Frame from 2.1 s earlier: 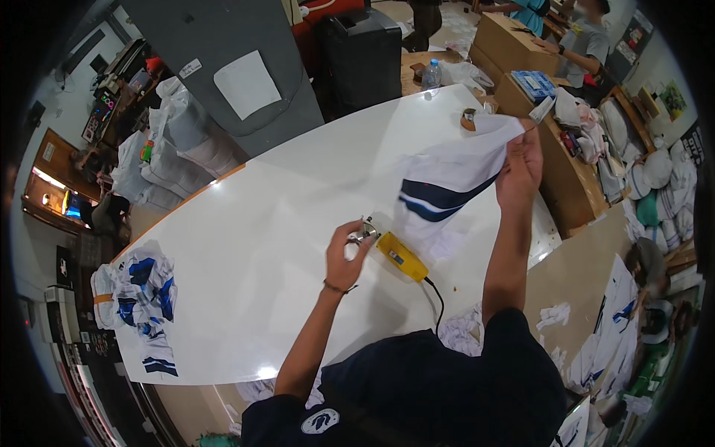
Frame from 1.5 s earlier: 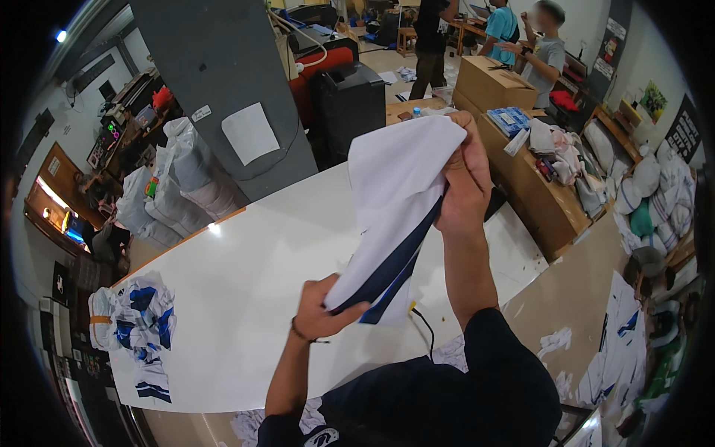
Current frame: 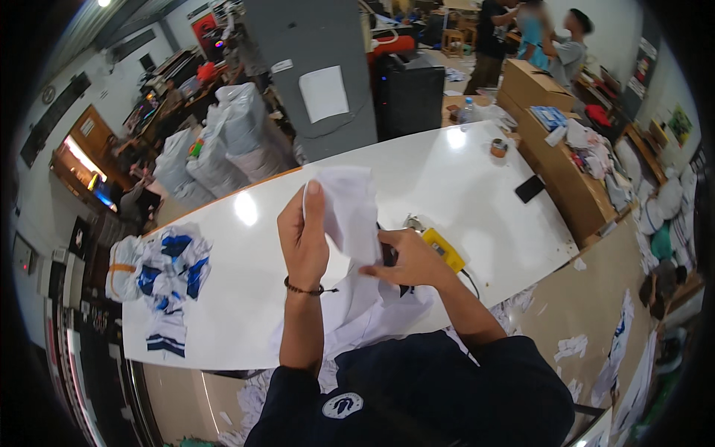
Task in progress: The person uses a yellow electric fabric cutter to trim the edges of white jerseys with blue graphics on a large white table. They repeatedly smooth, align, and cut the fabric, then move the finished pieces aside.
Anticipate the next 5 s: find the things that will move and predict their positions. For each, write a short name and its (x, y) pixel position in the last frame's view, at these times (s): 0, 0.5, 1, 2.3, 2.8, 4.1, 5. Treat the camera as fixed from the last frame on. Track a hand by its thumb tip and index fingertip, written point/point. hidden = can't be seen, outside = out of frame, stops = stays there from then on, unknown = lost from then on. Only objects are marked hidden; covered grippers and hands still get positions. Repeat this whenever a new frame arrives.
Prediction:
white jersey panel with navy stripe: (357, 251) (346, 252) (334, 233) (338, 258) (329, 260) (333, 284) (337, 287)
yellow electric fabric cutter: (440, 247) (440, 247) (440, 247) (440, 247) (429, 240) (429, 267) (426, 296)
left hand: (309, 185)/(331, 196) (230, 179)/(261, 177) (189, 146)/(202, 153) (251, 268)/(249, 265) (396, 330)/(400, 317) (379, 335)/(362, 315) (412, 328)/(411, 319)
right hand: (367, 266)/(383, 257) (377, 198)/(381, 214) (398, 179)/(396, 158) (396, 335)/(385, 328) (433, 257)/(448, 245) (441, 290)/(450, 268) (439, 316)/(442, 281)

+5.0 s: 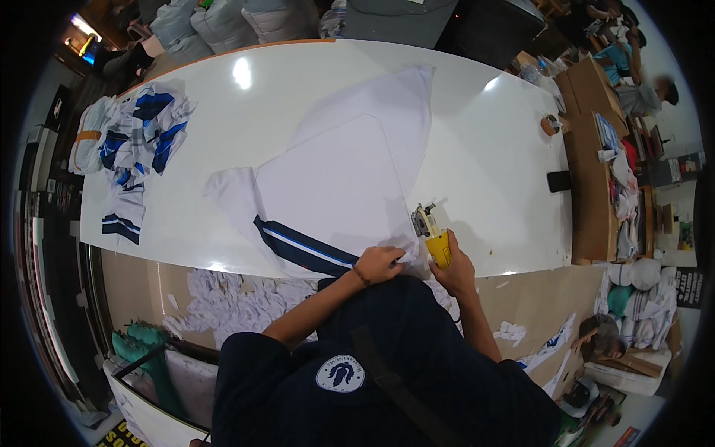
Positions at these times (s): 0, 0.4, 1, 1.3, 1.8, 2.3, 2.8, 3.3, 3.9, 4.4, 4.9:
white jersey panel with navy stripe: (333, 190) (329, 187) (329, 187) (329, 188) (329, 189) (329, 192) (329, 194) (326, 191) (322, 184) (318, 201) (316, 200)
yellow electric fabric cutter: (436, 242) (431, 232) (427, 225) (425, 220) (419, 196) (409, 162) (399, 129) (413, 110) (468, 194) (437, 245) (428, 227)
white fabric offcut: hidden hidden hidden hidden hidden hidden hidden hidden (469, 157) (466, 176) (466, 176)
left hand: (401, 266)/(402, 255) (398, 271)/(402, 261) (397, 273)/(402, 263) (396, 273)/(403, 262) (397, 272)/(402, 262) (398, 274)/(402, 263) (400, 274)/(403, 264) (363, 241)/(337, 221) (309, 217)/(301, 173) (336, 281)/(331, 240) (340, 246)/(324, 217)
right hand: (434, 264)/(451, 229) (429, 252)/(446, 217) (426, 245)/(442, 211) (425, 240)/(440, 206) (420, 216)/(434, 183) (409, 182)/(423, 150) (398, 146)/(411, 117) (407, 118)/(412, 117) (462, 208)/(468, 201) (433, 265)/(449, 250) (424, 248)/(440, 233)

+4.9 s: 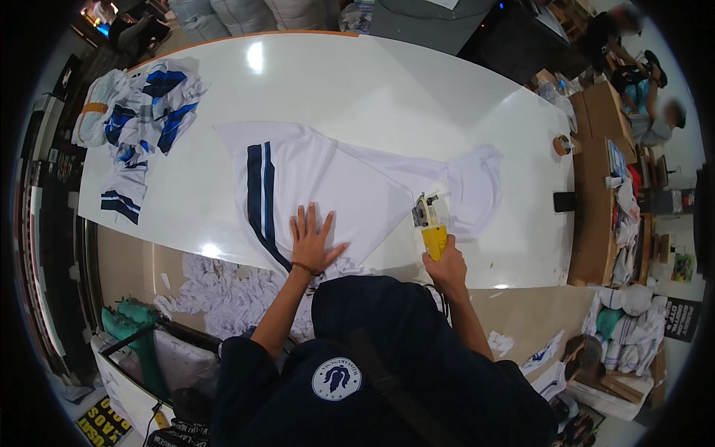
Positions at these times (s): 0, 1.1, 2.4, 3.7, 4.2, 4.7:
white jersey panel with navy stripe: (324, 196) (327, 193) (339, 199) (371, 167) (354, 169) (350, 168)
yellow electric fabric cutter: (433, 235) (423, 154) (500, 244) (516, 236) (517, 229) (516, 224)
white fabric offcut: (475, 190) (475, 190) (523, 267) stops
left hand: (344, 245)/(331, 214) (336, 250)/(324, 218) (438, 215)/(430, 192) (357, 155)/(347, 132) (274, 231)/(248, 219) (242, 213)/(240, 215)
right hand: (427, 255)/(445, 242) (415, 169)/(431, 157) (497, 247)/(493, 247) (515, 236)/(508, 236) (520, 226)/(511, 225) (519, 220)/(510, 220)

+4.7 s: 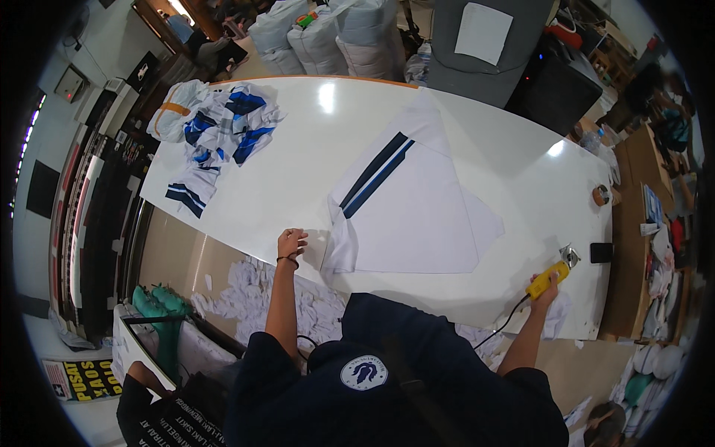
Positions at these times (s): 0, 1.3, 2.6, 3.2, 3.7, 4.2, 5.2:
white jersey panel with navy stripe: (404, 207) (408, 211) (400, 221) (400, 219) stops
yellow electric fabric cutter: (552, 275) (533, 282) (487, 308) (489, 312) (485, 313) (484, 305) (481, 253)
left hand: (301, 229)/(299, 230) (333, 251)/(321, 228) (353, 265)/(338, 235) (348, 268)/(330, 236) (343, 268)/(325, 240) stops
right hand: (554, 271)/(547, 271) (529, 281)/(529, 283) (479, 325)/(500, 308) (481, 327)/(502, 309) (477, 329)/(499, 312) (476, 319)/(497, 303) (476, 269)/(493, 254)

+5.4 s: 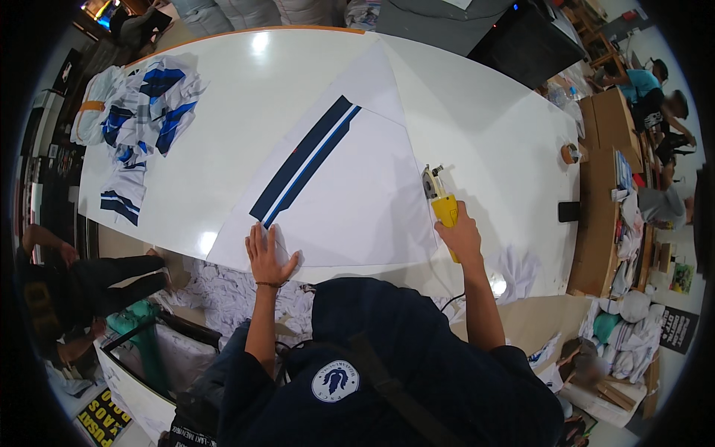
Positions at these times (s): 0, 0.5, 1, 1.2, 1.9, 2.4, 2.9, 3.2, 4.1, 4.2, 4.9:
white jersey panel with navy stripe: (346, 184) (346, 185) (346, 186) (349, 188) (302, 181) (325, 177) (357, 174) (346, 194) (332, 200) (330, 202) hidden
yellow electric fabric cutter: (444, 207) (438, 178) (429, 154) (428, 141) (468, 252) (467, 275) (465, 277) (470, 233) (454, 250) (445, 258) (437, 245)
left hand: (295, 253)/(271, 226) (296, 253)/(272, 226) (296, 255)/(272, 229) (293, 255)/(269, 228) (235, 196)/(215, 173) (372, 123)/(353, 96) (403, 210)/(408, 194) (359, 284)/(366, 272) (273, 220)/(246, 199) (276, 225)/(250, 202) unknown
right hand: (440, 225)/(455, 207) (434, 197)/(450, 180) (425, 172)/(443, 155) (418, 157)/(438, 136) (460, 263)/(468, 253) (455, 283)/(463, 281) (456, 282)/(462, 277) (463, 240)/(465, 238) (448, 268)/(462, 259) (440, 276)/(459, 260) (432, 262)/(450, 245)

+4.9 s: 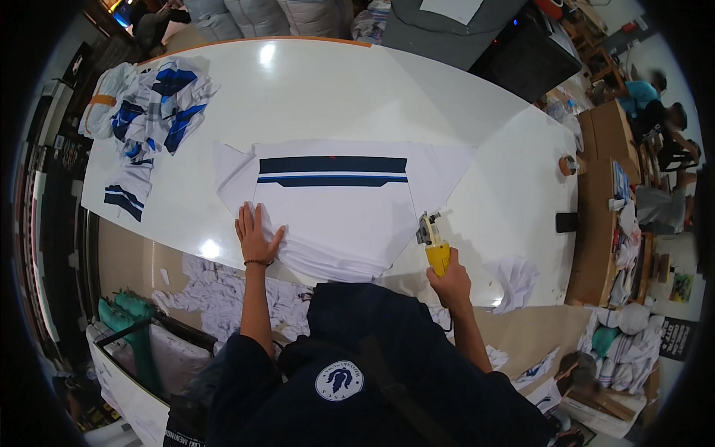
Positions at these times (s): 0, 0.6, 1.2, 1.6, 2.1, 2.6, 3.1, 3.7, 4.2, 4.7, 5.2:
white jersey panel with navy stripe: hidden hidden (334, 208) (333, 207) (311, 193) (325, 185) (409, 185) (360, 186) (362, 186) (356, 181) (366, 193)
yellow electric fabric cutter: (436, 253) (429, 209) (426, 187) (432, 159) (472, 204) (505, 331) (480, 302) (476, 278) stops
white fabric offcut: (514, 282) (514, 282) (514, 282) (514, 282) (514, 282) (486, 316) hidden hidden hidden hidden hidden
right hand: (431, 270)/(448, 253) (425, 228)/(443, 212) (422, 204)/(439, 188) (425, 172)/(443, 162) (466, 210)/(467, 206) (502, 330)/(502, 330) (473, 306)/(478, 301) (470, 283)/(474, 279) (473, 283)/(474, 278) stops

